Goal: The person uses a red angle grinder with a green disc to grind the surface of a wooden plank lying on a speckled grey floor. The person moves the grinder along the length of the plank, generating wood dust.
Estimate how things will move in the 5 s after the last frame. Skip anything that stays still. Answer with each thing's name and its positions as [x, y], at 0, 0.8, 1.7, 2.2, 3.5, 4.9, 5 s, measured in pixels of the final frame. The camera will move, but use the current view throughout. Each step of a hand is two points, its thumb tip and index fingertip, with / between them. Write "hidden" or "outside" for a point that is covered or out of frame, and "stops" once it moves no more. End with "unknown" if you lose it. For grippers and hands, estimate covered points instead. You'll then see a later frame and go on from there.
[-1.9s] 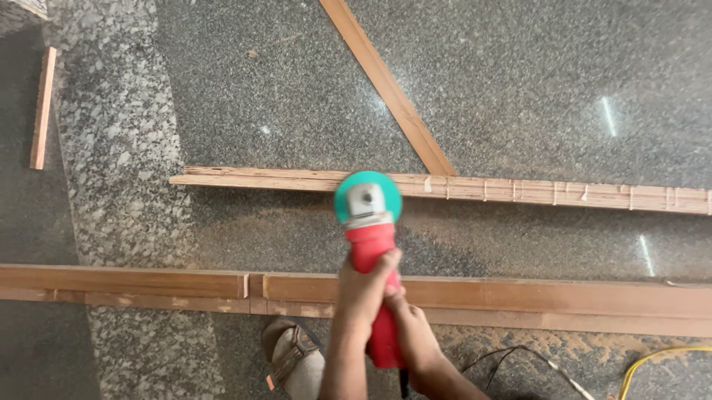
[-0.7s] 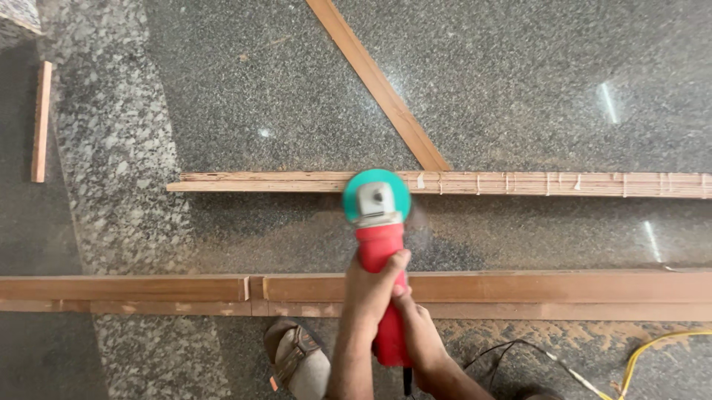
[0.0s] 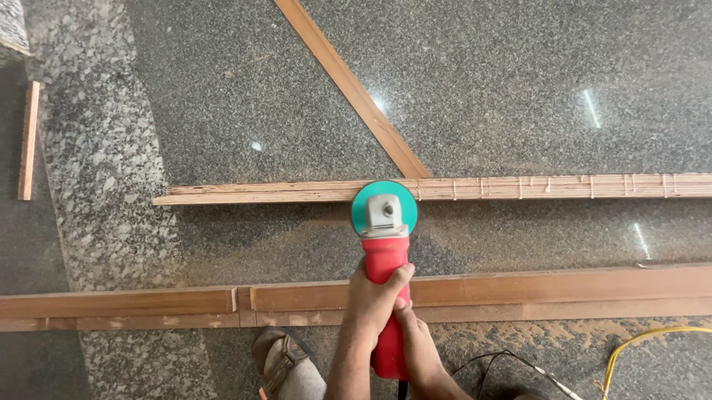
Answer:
red angle grinder with green disc: [386, 262] [369, 261] [421, 253] [378, 254] [443, 246] [393, 263] [421, 268]
left hand: [408, 267]/[398, 260] [391, 262]/[384, 262] [448, 258]/[432, 250] [400, 250]/[391, 250] [475, 250]/[461, 249] [421, 269]/[411, 267] [448, 273]/[435, 266]
right hand: [401, 300]/[376, 313] [389, 297]/[369, 324] [439, 291]/[413, 301] [404, 285]/[382, 311] [464, 281]/[436, 291] [415, 302]/[391, 324] [437, 303]/[409, 315]

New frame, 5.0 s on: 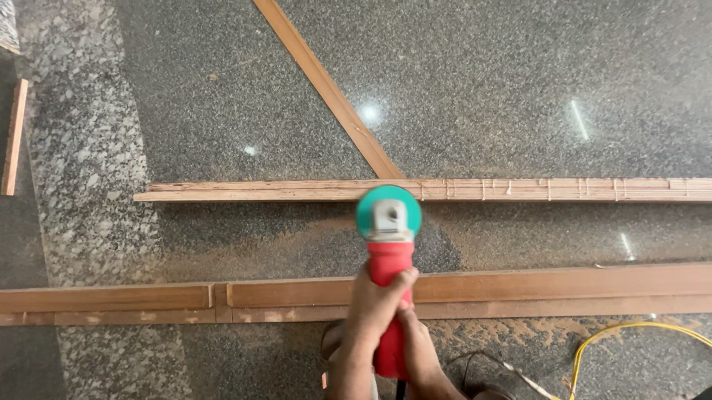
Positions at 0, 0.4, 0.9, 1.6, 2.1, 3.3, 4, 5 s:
red angle grinder with green disc: [390, 266] [379, 247] [383, 249] [411, 251] [403, 265] [420, 250] [449, 268] [456, 252]
left hand: [412, 269]/[402, 263] [401, 246]/[393, 246] [408, 246]/[400, 247] [442, 247]/[433, 249] [435, 261]/[423, 262] [452, 247]/[440, 252] [484, 264]/[468, 261] [490, 247]/[473, 247]
right hand: [406, 300]/[381, 312] [400, 279]/[375, 301] [411, 281]/[390, 310] [433, 289]/[418, 315] [422, 305]/[404, 327] [439, 289]/[420, 315] [464, 308]/[441, 325] [472, 292]/[445, 311]

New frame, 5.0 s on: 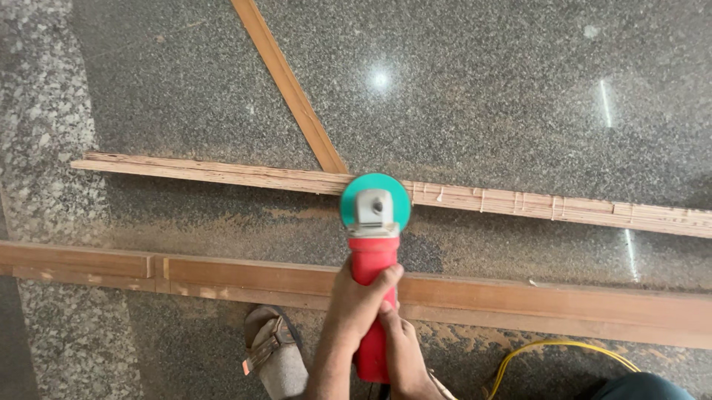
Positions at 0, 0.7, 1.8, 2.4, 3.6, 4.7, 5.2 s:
red angle grinder with green disc: [374, 262] [381, 262] [398, 272] [395, 279] [420, 271] [436, 275] [384, 262]
left hand: [394, 266]/[386, 262] [409, 269]/[399, 266] [425, 280]/[413, 270] [418, 284]/[405, 276] [451, 275]/[434, 267] [469, 282]/[452, 270] [413, 265]/[405, 265]
right hand: [388, 302]/[363, 317] [399, 305]/[373, 319] [413, 316]/[388, 327] [409, 320]/[386, 331] [437, 316]/[412, 329] [448, 319]/[421, 320] [405, 305]/[383, 325]

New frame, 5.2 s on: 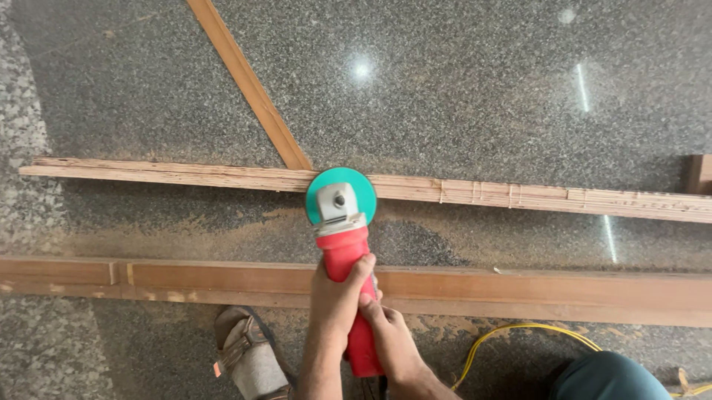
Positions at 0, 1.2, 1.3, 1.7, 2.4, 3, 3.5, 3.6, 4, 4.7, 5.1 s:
red angle grinder with green disc: [346, 257] [447, 270] [461, 270] [501, 271] [389, 263] [414, 282] [415, 281] [451, 284] [362, 262] [323, 259] [444, 267]
left hand: [371, 259]/[365, 259] [485, 276]/[460, 264] [501, 280]/[473, 266] [548, 283]/[514, 265] [422, 267]/[409, 263] [447, 290]/[430, 278] [449, 291]/[433, 276] [476, 296]/[454, 277] [388, 265]/[379, 264] [343, 262]/[340, 261] [479, 277]/[454, 264]
right hand: [369, 298]/[350, 319] [460, 315]/[430, 316] [473, 319]/[442, 315] [505, 320]/[476, 309] [412, 307]/[390, 326] [428, 326]/[403, 332] [428, 328]/[402, 326] [451, 325]/[425, 314] [382, 300]/[359, 321] [341, 298]/[324, 319] [454, 313]/[425, 305]

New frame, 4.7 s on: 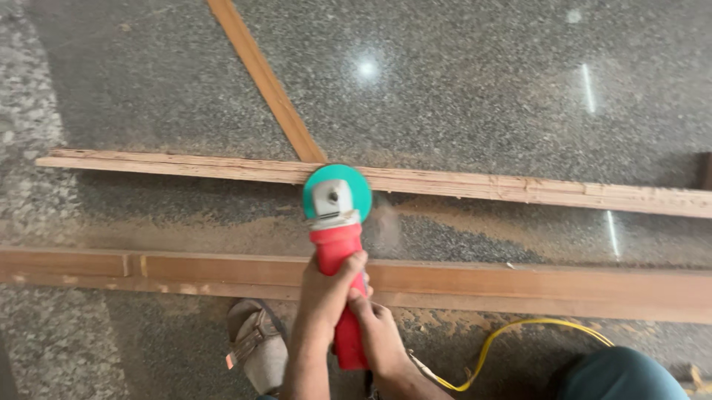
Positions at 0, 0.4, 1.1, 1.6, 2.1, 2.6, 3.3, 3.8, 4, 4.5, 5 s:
red angle grinder with green disc: [338, 252] [460, 261] [489, 271] [477, 275] [502, 281] [529, 298] [497, 291] [507, 286] [553, 282] [528, 286] [497, 278]
left hand: [361, 254]/[356, 254] [498, 270]/[471, 257] [541, 279]/[516, 268] [530, 285]/[506, 278] [553, 289]/[525, 275] [595, 298]/[560, 279] [565, 281]/[539, 274] [581, 276]/[554, 270] [629, 273]/[594, 260] [607, 279]/[577, 274] [570, 275]/[541, 271]
right hand: [356, 291]/[338, 312] [468, 307]/[438, 300] [498, 318]/[467, 320] [487, 323]/[456, 325] [503, 325]/[473, 319] [519, 353]/[493, 350] [521, 343]/[496, 347] [533, 340]/[509, 351] [560, 337]/[529, 333] [543, 338]/[513, 341] [523, 338]/[498, 347]

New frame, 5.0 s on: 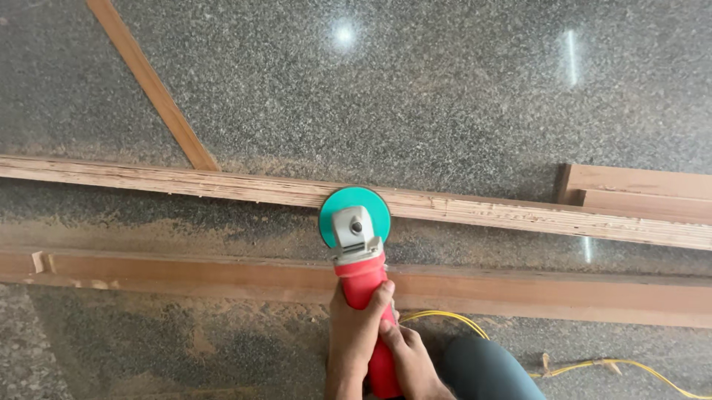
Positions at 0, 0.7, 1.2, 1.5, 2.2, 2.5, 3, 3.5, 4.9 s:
red angle grinder with green disc: [363, 280] [419, 295] [440, 292] [382, 281] [422, 295] [410, 288] [428, 289] [423, 290] [444, 289]
left hand: [391, 287]/[381, 280] [447, 305]/[429, 290] [466, 304]/[446, 285] [416, 288]/[404, 281] [450, 306]/[431, 289] [445, 300]/[429, 287] [458, 310]/[435, 293] [452, 316]/[434, 295] [472, 313]/[451, 290]
right hand: [392, 331]/[376, 336] [423, 336]/[401, 327] [431, 328]/[407, 323] [400, 326]/[381, 329] [425, 334]/[404, 331] [422, 333]/[401, 330] [432, 329]/[407, 319] [425, 325]/[399, 321] [455, 324]/[427, 310]

